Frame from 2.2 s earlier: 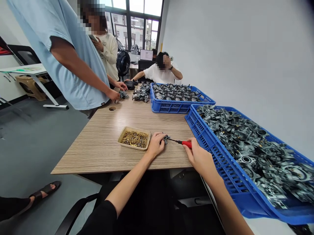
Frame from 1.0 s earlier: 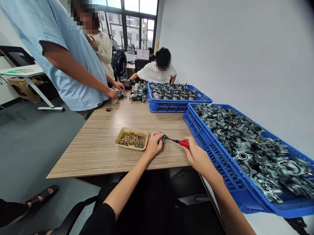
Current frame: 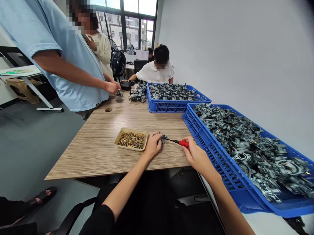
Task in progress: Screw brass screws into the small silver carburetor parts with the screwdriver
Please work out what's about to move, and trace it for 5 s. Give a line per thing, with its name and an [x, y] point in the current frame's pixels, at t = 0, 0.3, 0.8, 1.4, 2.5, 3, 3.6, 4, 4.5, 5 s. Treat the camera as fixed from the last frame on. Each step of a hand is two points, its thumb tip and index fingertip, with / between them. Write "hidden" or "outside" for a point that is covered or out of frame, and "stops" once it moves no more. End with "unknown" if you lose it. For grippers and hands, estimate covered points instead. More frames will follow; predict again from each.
right hand: [183, 145]/[183, 142] [185, 142]/[187, 142] [187, 139]/[189, 140] [186, 144]/[180, 139] [181, 146]/[183, 144] stops

